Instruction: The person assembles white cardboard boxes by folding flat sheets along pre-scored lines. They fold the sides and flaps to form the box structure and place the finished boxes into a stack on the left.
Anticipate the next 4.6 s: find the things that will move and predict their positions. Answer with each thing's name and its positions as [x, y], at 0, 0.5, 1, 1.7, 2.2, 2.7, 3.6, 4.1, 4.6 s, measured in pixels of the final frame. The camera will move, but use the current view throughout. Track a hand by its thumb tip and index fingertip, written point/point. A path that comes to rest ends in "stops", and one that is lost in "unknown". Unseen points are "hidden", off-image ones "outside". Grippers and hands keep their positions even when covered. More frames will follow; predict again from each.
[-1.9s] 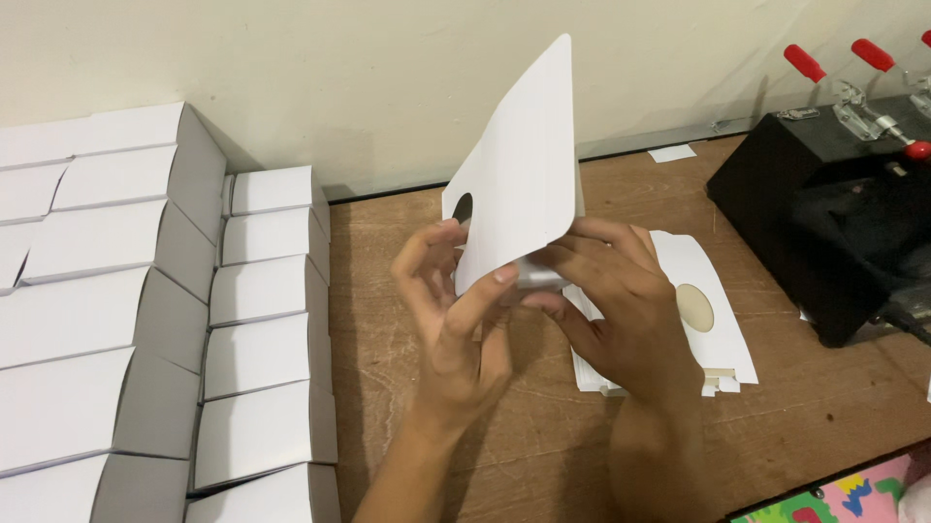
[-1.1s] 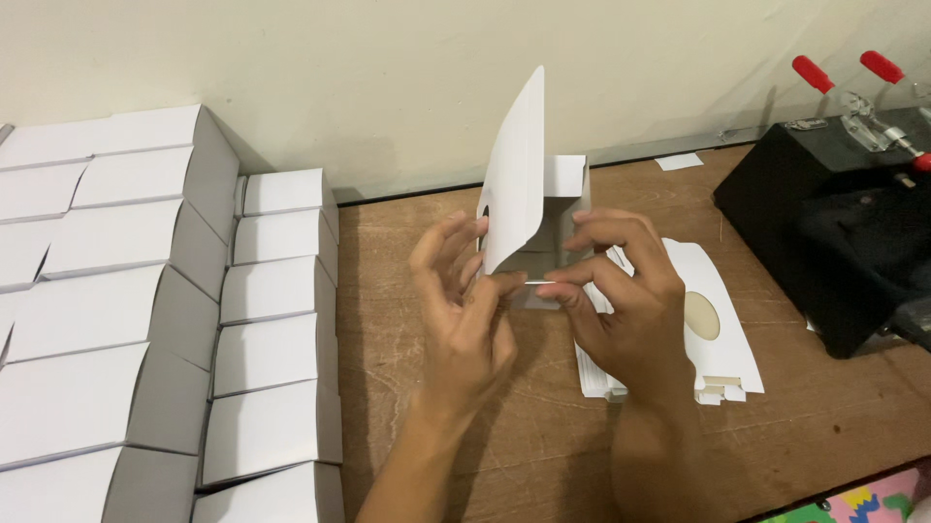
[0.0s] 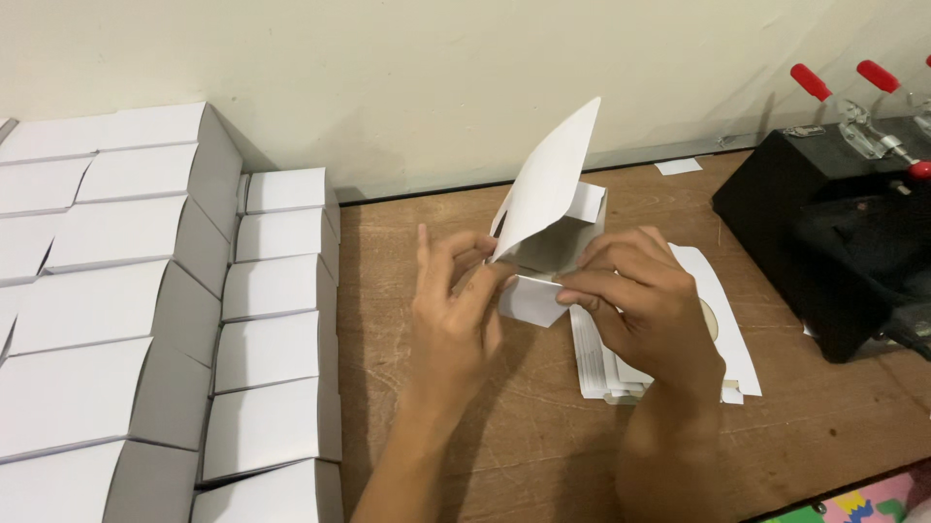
white cardboard box: [547, 254] [547, 279] [556, 287] [586, 339] [585, 358] [580, 348] [589, 356] [565, 334] [560, 321]
left hand: [502, 275]/[505, 267] [562, 339]/[542, 261] [550, 344]/[548, 263] [539, 408]/[552, 309] [523, 394]/[500, 243] [539, 400]/[527, 294] [524, 390]/[531, 296] [514, 348]/[520, 277] [522, 333]/[538, 312]
right hand: [560, 291]/[565, 287] [553, 312]/[535, 293] [531, 345]/[563, 309] [680, 319]/[636, 291] [722, 357]/[632, 312] [669, 436]/[634, 330] [736, 440]/[614, 316] [627, 341]/[610, 314] [619, 338]/[612, 333]

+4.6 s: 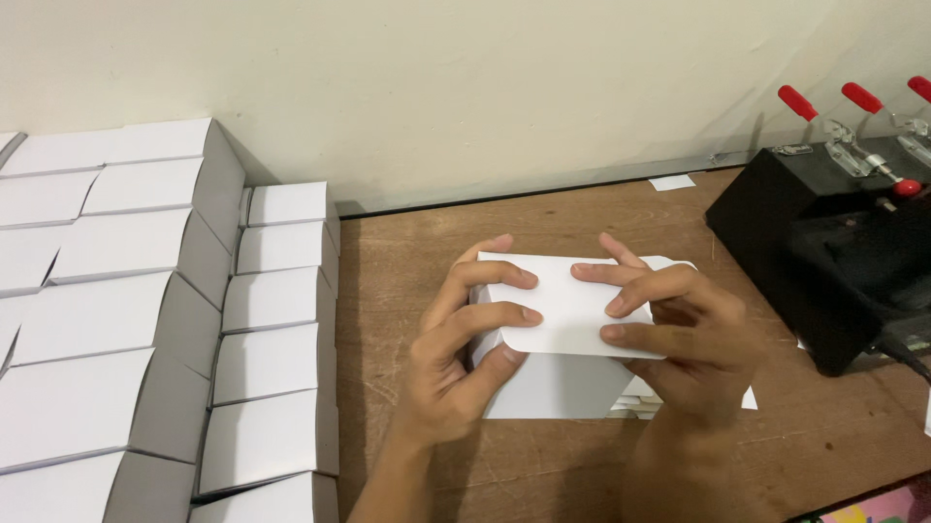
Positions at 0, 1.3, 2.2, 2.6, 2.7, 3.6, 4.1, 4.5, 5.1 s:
white cardboard box: [556, 331] [527, 320] [516, 316] [534, 324] [535, 325] [559, 347] [551, 335] [545, 331] [549, 323]
left hand: [519, 342]/[534, 322] [545, 330]/[537, 328] [503, 319]/[498, 317] [533, 329]/[529, 328] [529, 330]/[531, 329] [560, 382]/[526, 273] [562, 381]/[541, 299] [558, 383]/[545, 306] [550, 376]/[563, 342]
right hand: [614, 348]/[607, 343] [569, 323]/[560, 312] [558, 323]/[540, 289] [613, 340]/[571, 312] [612, 339]/[568, 312] [600, 327]/[600, 294] [608, 356]/[612, 352] [604, 359]/[607, 358] [593, 344]/[564, 344]

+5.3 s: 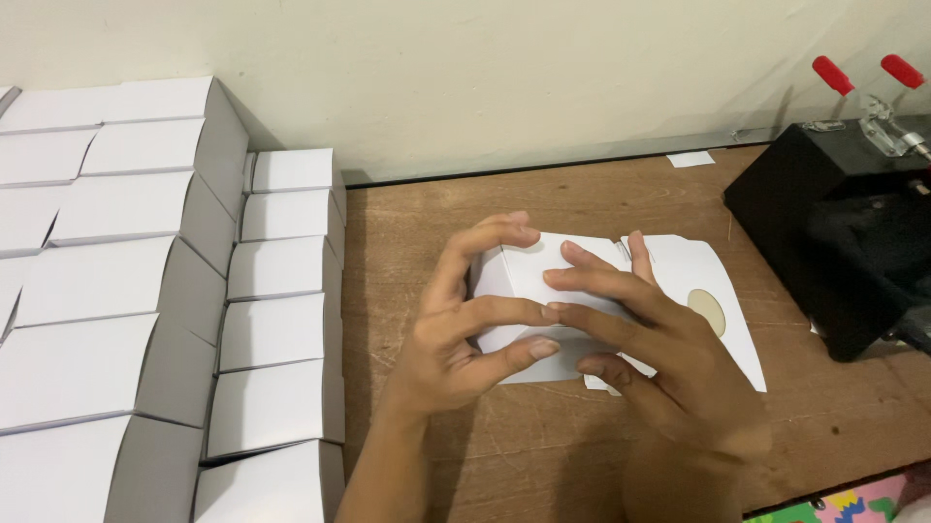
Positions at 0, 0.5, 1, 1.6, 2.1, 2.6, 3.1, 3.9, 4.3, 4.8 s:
white cardboard box: [547, 302] [545, 292] [596, 310] [477, 273] [303, 163] [266, 118] [263, 104] [266, 122] stops
white box blank with round window: [695, 302] [695, 302] [695, 302] [695, 302] [695, 302] [695, 302] [695, 302] [695, 302] [695, 302] [760, 331]
left hand: [551, 339]/[555, 316] [524, 332]/[519, 319] [549, 362]/[548, 335] [448, 306]/[450, 275] [335, 214]/[293, 168] [303, 176]/[276, 121] [302, 165]/[275, 106] [583, 273]/[589, 216] [623, 384]/[620, 338] [625, 386]/[611, 336]
right hand: [591, 358]/[554, 315] [608, 327]/[618, 306] [644, 362]/[642, 292] [518, 304]/[517, 255] [345, 206]/[333, 162] [286, 143]/[287, 108] [300, 137]/[288, 93] [580, 246]/[597, 211] [637, 380]/[645, 332] [662, 348]/[662, 338]

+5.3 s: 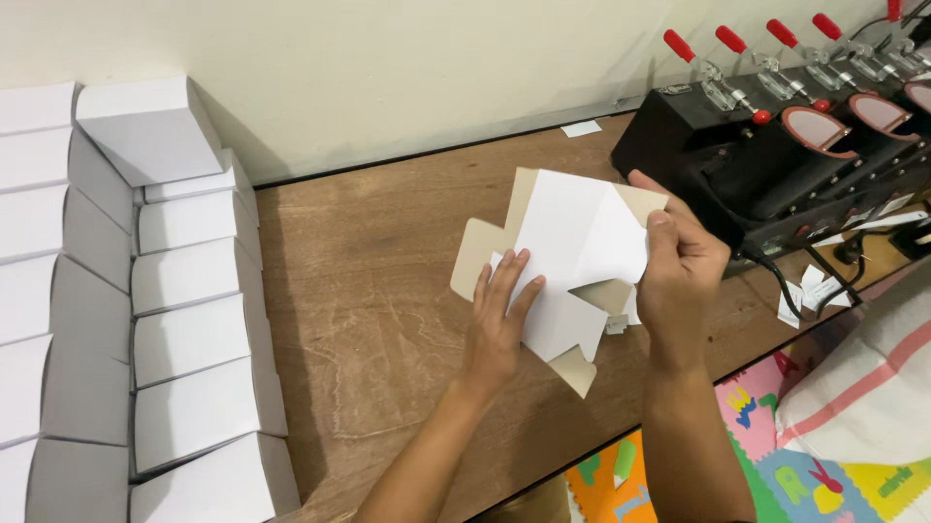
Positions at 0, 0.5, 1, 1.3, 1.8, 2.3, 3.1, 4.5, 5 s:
white box blank with round window: [567, 269] [493, 230] [439, 211] [431, 210] [419, 233] [451, 214] [454, 283] [479, 239] [451, 212]
left hand: [547, 313]/[543, 276] [485, 248]/[480, 262] [421, 246]/[412, 276] [411, 245]/[421, 235] [412, 251]/[277, 177] [357, 214]/[289, 198] [421, 276]/[416, 285] [407, 237]/[346, 199] [358, 230]/[326, 192]
right hand: [653, 222]/[621, 216] [509, 254]/[562, 169] [439, 246]/[504, 121] [437, 243]/[501, 119] [475, 274]/[484, 197] [535, 193]/[527, 203] [493, 265]/[489, 266] [561, 167]/[563, 160] [462, 279]/[447, 251]

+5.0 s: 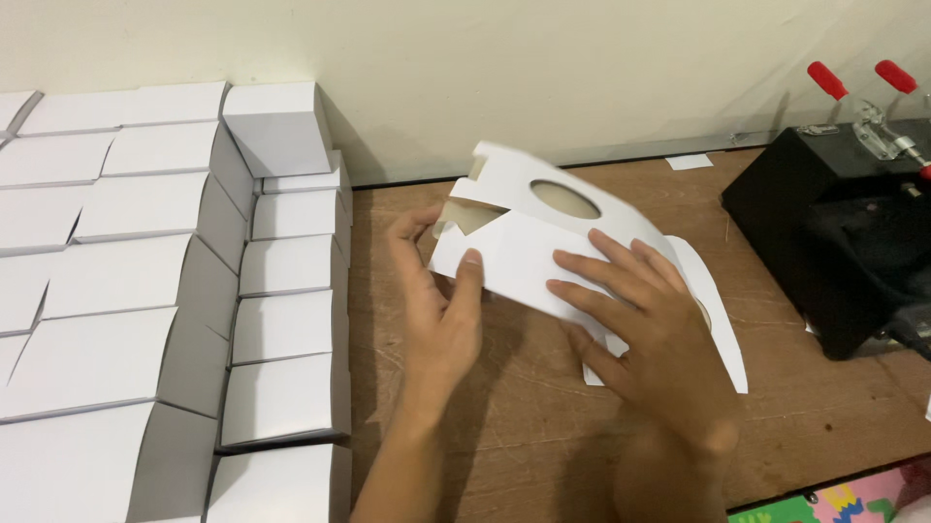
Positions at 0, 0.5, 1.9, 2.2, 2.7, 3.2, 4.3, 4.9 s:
white box blank with round window: [560, 247] [563, 314] [585, 319] [561, 246] [500, 222] [571, 246] [559, 248] [555, 242]
left hand: [466, 255]/[439, 214] [548, 289]/[547, 290] [552, 284]/[522, 250] [554, 313]/[452, 216] [481, 273]/[429, 227] [516, 264]/[436, 215] [527, 280]/[432, 214] [531, 286]/[396, 195]
right hand: [563, 321]/[552, 289] [591, 300]/[587, 297] [648, 259]/[651, 286] [645, 300]/[651, 287] [606, 297]/[602, 290] [646, 262]/[722, 183] [649, 262]/[652, 281] [649, 279]/[649, 271]

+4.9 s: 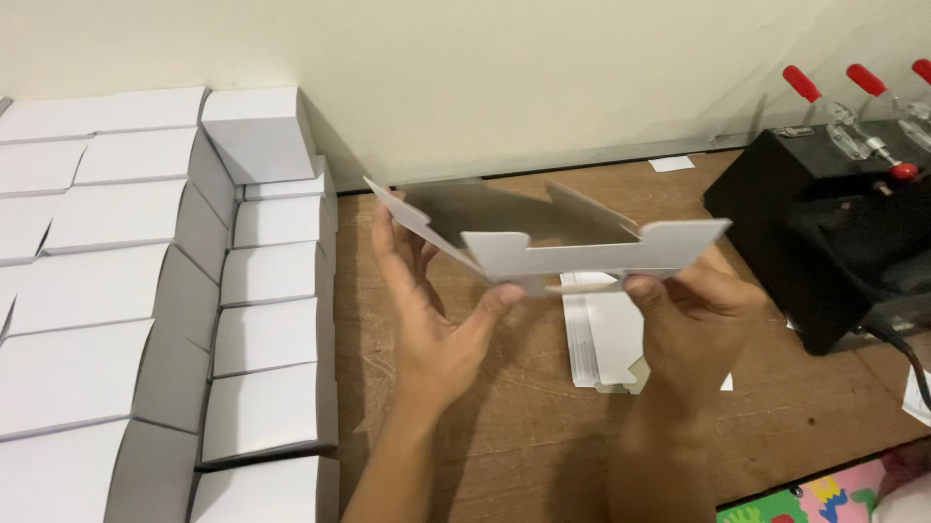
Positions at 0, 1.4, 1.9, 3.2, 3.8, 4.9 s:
white box blank with round window: [538, 244] [548, 294] [536, 301] [559, 283] [549, 278] [570, 263]
left hand: [515, 288]/[378, 199] [506, 286]/[474, 248] [461, 307]/[469, 242] [533, 288]/[518, 237] [514, 273]/[494, 221] [576, 341]/[520, 234]
right hand: [632, 278]/[632, 270] [635, 280]/[631, 251] [648, 325]/[585, 284] [592, 258]/[585, 219] [584, 264]/[576, 242] [619, 253]/[637, 206]

